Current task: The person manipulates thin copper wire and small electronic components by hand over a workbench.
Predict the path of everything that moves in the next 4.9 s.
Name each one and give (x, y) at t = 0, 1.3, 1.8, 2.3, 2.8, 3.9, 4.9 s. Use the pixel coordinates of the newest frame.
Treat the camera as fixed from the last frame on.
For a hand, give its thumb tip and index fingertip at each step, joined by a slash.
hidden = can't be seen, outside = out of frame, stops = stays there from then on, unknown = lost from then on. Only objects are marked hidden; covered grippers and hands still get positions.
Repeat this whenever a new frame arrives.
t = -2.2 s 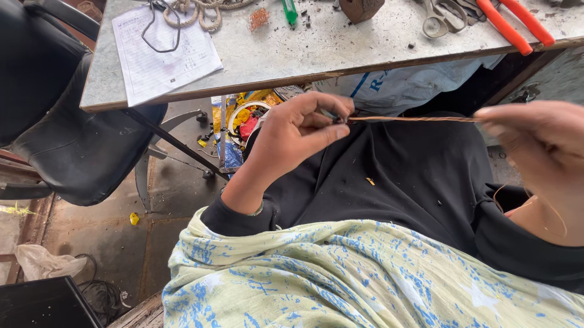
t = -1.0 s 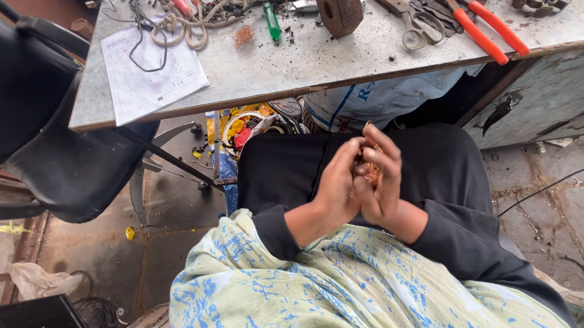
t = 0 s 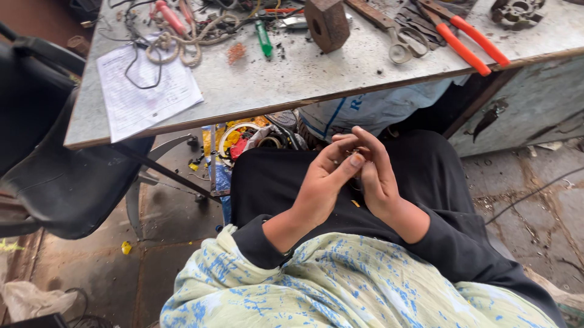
thin copper wire bundle: (362, 155) (356, 135) (352, 124) (346, 151) (332, 166) (380, 136) (383, 129)
small dark coil core: hidden (315, 123) (324, 147) (298, 144) (297, 141) (261, 155) (233, 141)
left hand: (354, 159)/(361, 142) (312, 133)/(315, 116) (313, 160)/(321, 144) (306, 156)/(300, 138) (302, 149)/(300, 134) (259, 160)/(253, 142) (231, 149)/(219, 127)
right hand: (356, 166)/(357, 132) (352, 132)/(342, 117) (361, 102)/(354, 104) (326, 153)/(325, 137) (320, 161)/(321, 150) (377, 142)/(383, 128) (432, 127)/(436, 110)

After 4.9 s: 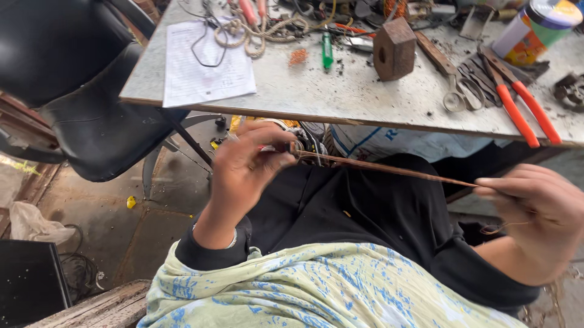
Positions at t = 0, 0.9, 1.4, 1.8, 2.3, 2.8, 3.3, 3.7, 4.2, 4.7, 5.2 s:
thin copper wire bundle: (429, 177) (384, 183) (378, 182) (414, 176) (396, 181) (366, 195) (382, 200) (375, 201) (390, 185) (396, 190) (361, 198)
small dark coil core: (295, 149) (355, 175) (335, 177) (333, 169) (344, 190) (345, 175) (338, 169) (317, 156) (356, 205) (350, 188) (333, 177)
left hand: (290, 156)/(288, 135) (348, 181)/(354, 165) (327, 178)/(332, 163) (328, 171)/(337, 160) (340, 197)/(346, 183) (340, 183)/(343, 171) (334, 179)/(337, 165) (317, 165)/(316, 150) (348, 210)/(359, 197) (342, 193)/(350, 180) (329, 181)/(331, 168)
right hand: (479, 191)/(489, 177) (368, 178)/(375, 163) (369, 176)/(372, 168) (402, 167)/(397, 163) (385, 172)/(383, 163) (353, 186)/(358, 170) (365, 182)/(374, 175) (359, 191)/(367, 184) (401, 156)/(390, 159) (368, 190)/(373, 175) (342, 195)/(348, 170)

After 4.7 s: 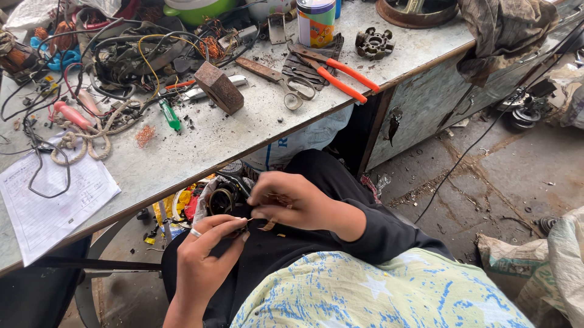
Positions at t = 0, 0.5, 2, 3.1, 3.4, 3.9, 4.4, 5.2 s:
thin copper wire bundle: (278, 206) (257, 230) (247, 226) (251, 225) (250, 243) (252, 227) (261, 206) (294, 181)
small dark coil core: (245, 226) (232, 223) (207, 227) (211, 225) (200, 220) (230, 237) (234, 236) (253, 216)
left hand: (242, 235)/(240, 220) (230, 230)/(227, 216) (212, 236)/(202, 220) (214, 232)/(201, 220) (207, 227)/(195, 215) (229, 244)/(222, 229) (233, 244)/(225, 230) (253, 227)/(244, 212)
right hand: (256, 221)/(252, 206) (241, 238)/(230, 215) (246, 221)/(245, 214) (243, 225)/(240, 212) (248, 250)/(245, 239) (247, 236)/(242, 219) (250, 208)/(259, 200) (294, 157)/(288, 166)

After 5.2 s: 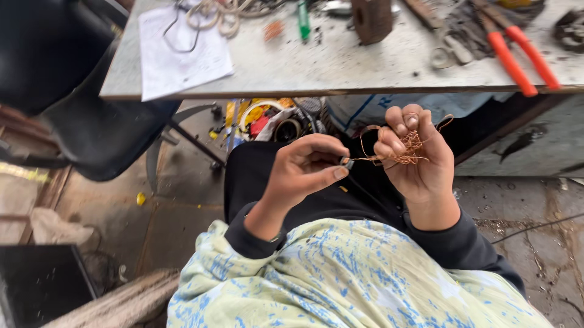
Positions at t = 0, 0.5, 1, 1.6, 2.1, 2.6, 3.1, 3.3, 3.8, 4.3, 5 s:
thin copper wire bundle: (408, 149) (392, 170) (345, 183) (333, 182) (390, 155) (418, 192) (376, 174) (369, 176) (345, 176) (351, 182) (367, 160)
small dark coil core: (347, 162) (351, 160) (321, 154) (305, 143) (353, 181) (376, 170) (358, 159) (348, 156) (319, 148) (306, 149) (333, 171)
left hand: (341, 173)/(340, 154) (350, 168)/(347, 158) (324, 165)/(317, 153) (314, 154)/(305, 145) (350, 190)/(348, 176) (371, 178)/(369, 168) (356, 166)/(350, 155) (348, 161)/(343, 151) (326, 158)/(321, 148) (313, 157)/(308, 147) (330, 179)/(328, 164)
right hand: (425, 123)/(411, 130) (422, 151)/(416, 157) (336, 189)/(334, 165) (340, 178)/(336, 169) (396, 139)/(394, 134) (398, 177)/(405, 172) (363, 177)/(369, 145) (355, 177)/(355, 151) (347, 171)/(347, 162) (343, 181)/(353, 175) (354, 163)/(368, 139)

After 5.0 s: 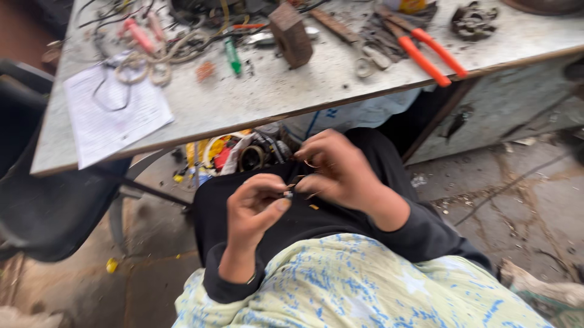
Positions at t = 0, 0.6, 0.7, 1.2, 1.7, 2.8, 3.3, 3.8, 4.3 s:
thin copper wire bundle: (312, 178) (322, 175) (334, 176) (322, 199) (359, 211) (418, 221) (428, 223) (457, 227) (437, 243)
small dark coil core: (287, 194) (303, 191) (309, 200) (308, 180) (348, 197) (399, 227) (396, 240) (393, 201) (386, 181)
left hand: (286, 203)/(281, 189) (300, 201)/(296, 189) (307, 206)/(305, 192) (305, 186)/(300, 173) (341, 197)/(340, 186) (389, 225)/(397, 212) (394, 246)/(405, 235) (391, 209)/(397, 190) (380, 185)/(389, 184)
right hand: (302, 183)/(308, 158) (318, 162)/(320, 165) (336, 151)/(332, 158) (323, 200)/(332, 188) (337, 214)/(344, 193) (423, 211)/(423, 207) (456, 210)/(452, 207) (482, 217)/(478, 225) (456, 223)/(460, 239)

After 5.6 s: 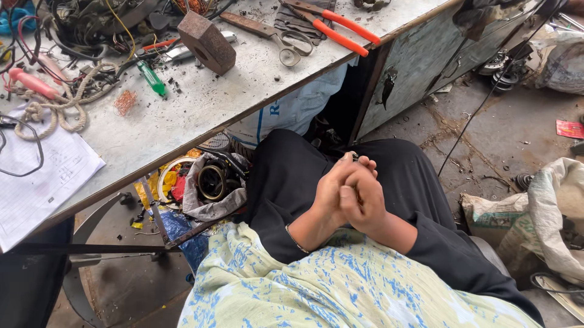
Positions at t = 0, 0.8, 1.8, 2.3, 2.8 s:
small dark coil core: (354, 157) (334, 137) hidden hidden hidden
left hand: (347, 156)/(357, 166) (326, 134)/(342, 142) (318, 137)/(324, 134) (319, 143)/(332, 144) (271, 134)/(274, 130)
right hand: (344, 187)/(348, 189) (339, 173)/(330, 168) (328, 160)/(318, 144) (322, 165)/(315, 160) (316, 136)/(314, 135)

